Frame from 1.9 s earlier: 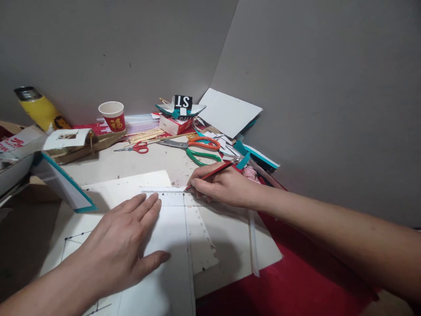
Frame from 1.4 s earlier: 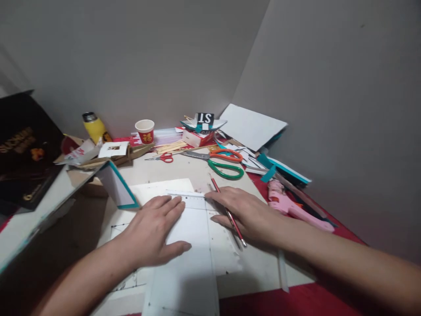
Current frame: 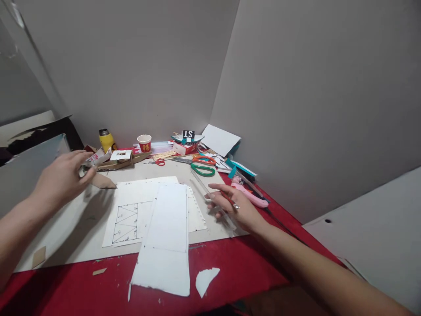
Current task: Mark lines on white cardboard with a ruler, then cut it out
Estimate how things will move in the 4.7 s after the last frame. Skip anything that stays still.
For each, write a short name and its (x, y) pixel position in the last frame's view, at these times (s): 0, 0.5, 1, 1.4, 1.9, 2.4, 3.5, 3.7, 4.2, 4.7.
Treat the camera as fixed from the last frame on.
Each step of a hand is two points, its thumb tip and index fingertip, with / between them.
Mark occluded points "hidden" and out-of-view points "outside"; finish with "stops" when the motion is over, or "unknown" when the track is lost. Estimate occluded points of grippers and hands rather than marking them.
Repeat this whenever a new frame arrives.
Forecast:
red pencil: (228, 198) (222, 200) (219, 190) (215, 180) (217, 188) (215, 187) (221, 189) (211, 186) (208, 199) (207, 197)
clear plastic ruler: (212, 201) (210, 196) (187, 167) (187, 167) (187, 167) (187, 167) (187, 167) (192, 178) (201, 195) (196, 188)
white cardboard piece with pencil lines: (166, 237) (165, 236) (177, 238) (171, 226) (171, 219) (170, 218) (171, 219) (166, 225) (168, 232) (170, 238)
large folded cardboard sheet with teal edges: (26, 180) (59, 175) (77, 190) (91, 167) stops
left hand: (96, 166)/(93, 157) (169, 184)/(166, 177) (173, 192)/(165, 188) (167, 182)/(172, 177) (168, 178)/(178, 172) (170, 178)/(181, 171) (169, 179)/(177, 173) (163, 185)/(170, 182) (157, 179)/(160, 181) (160, 204)/(159, 209)
right hand: (207, 194)/(206, 187) (208, 201)/(207, 188) (206, 182)/(202, 173) (193, 170)/(186, 170) (190, 177)/(187, 180) (189, 175)/(186, 177) (194, 176)/(188, 170) (192, 173)/(185, 171) (203, 199)/(203, 192) (206, 198)/(201, 188)

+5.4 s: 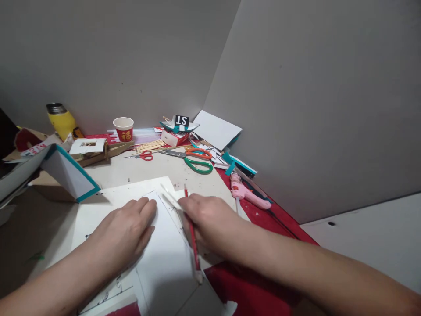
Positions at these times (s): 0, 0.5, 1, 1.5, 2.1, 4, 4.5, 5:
red pencil: (192, 233) (179, 239) (202, 182) (190, 181) (188, 182) outside hidden hidden
clear plastic ruler: (176, 203) (171, 221) (180, 229) (181, 227) (180, 227) (151, 296) stops
left hand: (150, 225)/(153, 215) (153, 227)/(157, 205) (154, 227)/(160, 210) stops
right hand: (192, 215)/(184, 212) (166, 232)/(168, 223) (175, 181)/(167, 186) (170, 184)/(167, 188) (168, 186)/(166, 190) outside unknown

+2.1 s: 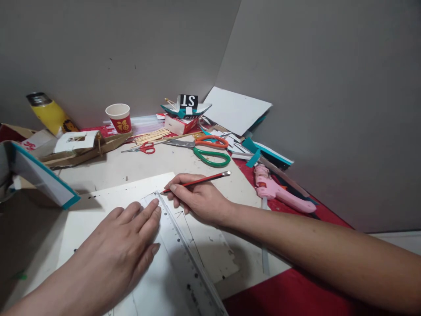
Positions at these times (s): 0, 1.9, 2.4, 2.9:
red pencil: (195, 182) outside hidden hidden
clear plastic ruler: (184, 250) outside stops
right hand: (169, 187)/(167, 193) outside unknown

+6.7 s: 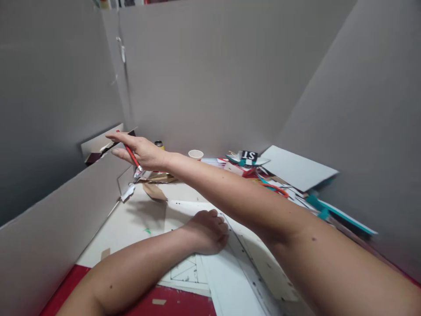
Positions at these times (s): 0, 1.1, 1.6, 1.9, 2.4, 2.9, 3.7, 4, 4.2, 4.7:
red pencil: (130, 153) (258, 288) (261, 293) (261, 294) (261, 290) (262, 285) (261, 288) (263, 289) (262, 290) (278, 272)
clear plastic ruler: (247, 268) (247, 268) (247, 268) (247, 268) (247, 268) (247, 268) (247, 268) (247, 268) (247, 268) (271, 266)
large folded cardboard sheet with teal edges: (69, 224) (69, 224) (71, 236) (74, 229) (95, 208) (95, 208) (69, 228) (71, 226) (72, 225) (157, 191)
left hand: (228, 239)/(225, 234) (197, 176)/(195, 174) (105, 159)/(96, 152) (105, 157)/(99, 148) (215, 188)/(205, 182) (195, 178)/(192, 174) (103, 163)/(95, 155) unknown
right hand: (111, 151)/(100, 139) (243, 296)/(225, 259) (245, 293)/(226, 263) (243, 291)/(225, 263) (244, 291)/(227, 260) (244, 285)/(228, 254) (243, 286)/(227, 259) (244, 286)/(228, 259) (244, 286)/(229, 260) (256, 263)/(244, 237)

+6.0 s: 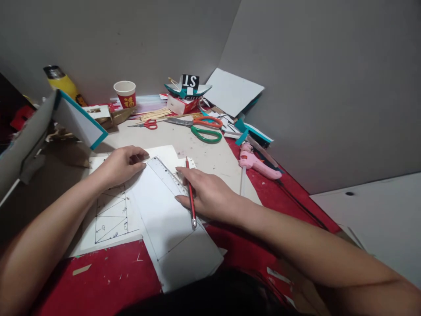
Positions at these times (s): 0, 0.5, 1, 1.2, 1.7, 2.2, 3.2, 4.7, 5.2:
red pencil: (191, 193) (189, 195) (188, 198) (188, 199) (187, 202) (203, 181) (263, 132) (226, 152) (221, 156)
clear plastic ruler: (172, 182) (172, 185) (169, 187) (168, 187) (167, 189) (168, 176) (167, 139) (137, 194) (138, 192)
white cardboard piece with pencil lines: (170, 221) (171, 221) (169, 221) (168, 222) (167, 222) (166, 203) (178, 164) (152, 217) (151, 215)
left hand: (145, 165)/(148, 160) (148, 167)/(160, 160) (141, 165)/(149, 159) (142, 164)/(149, 160) (141, 165)/(147, 160) (138, 154)/(135, 143) (125, 142)/(115, 133) (161, 182)/(166, 178) (162, 183)/(169, 180)
right hand: (179, 197)/(174, 171) (176, 199)/(174, 181) (175, 201)/(170, 184) (175, 201)/(169, 184) (174, 204)/(169, 187) (181, 180)/(179, 159) (217, 139)/(220, 132) (190, 167)/(191, 162) (188, 166)/(188, 165)

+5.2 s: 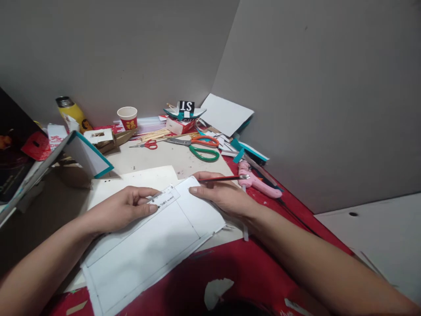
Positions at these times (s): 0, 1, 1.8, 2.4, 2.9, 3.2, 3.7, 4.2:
red pencil: (220, 179) (203, 209) (198, 225) (194, 229) stops
white cardboard piece with pencil lines: (153, 241) (161, 205) (161, 211) (160, 218) stops
left hand: (164, 208)/(170, 203) (149, 183)/(141, 185) (150, 185)/(141, 191) (149, 191)/(148, 188) (147, 193)/(144, 190) (149, 191)/(144, 174) stops
right hand: (189, 189)/(189, 187) (186, 198)/(178, 189) (181, 216)/(172, 206) (182, 225)/(170, 216) (182, 225)/(170, 216) (182, 225)/(169, 215) (183, 225)/(170, 215) (183, 221)/(170, 212)

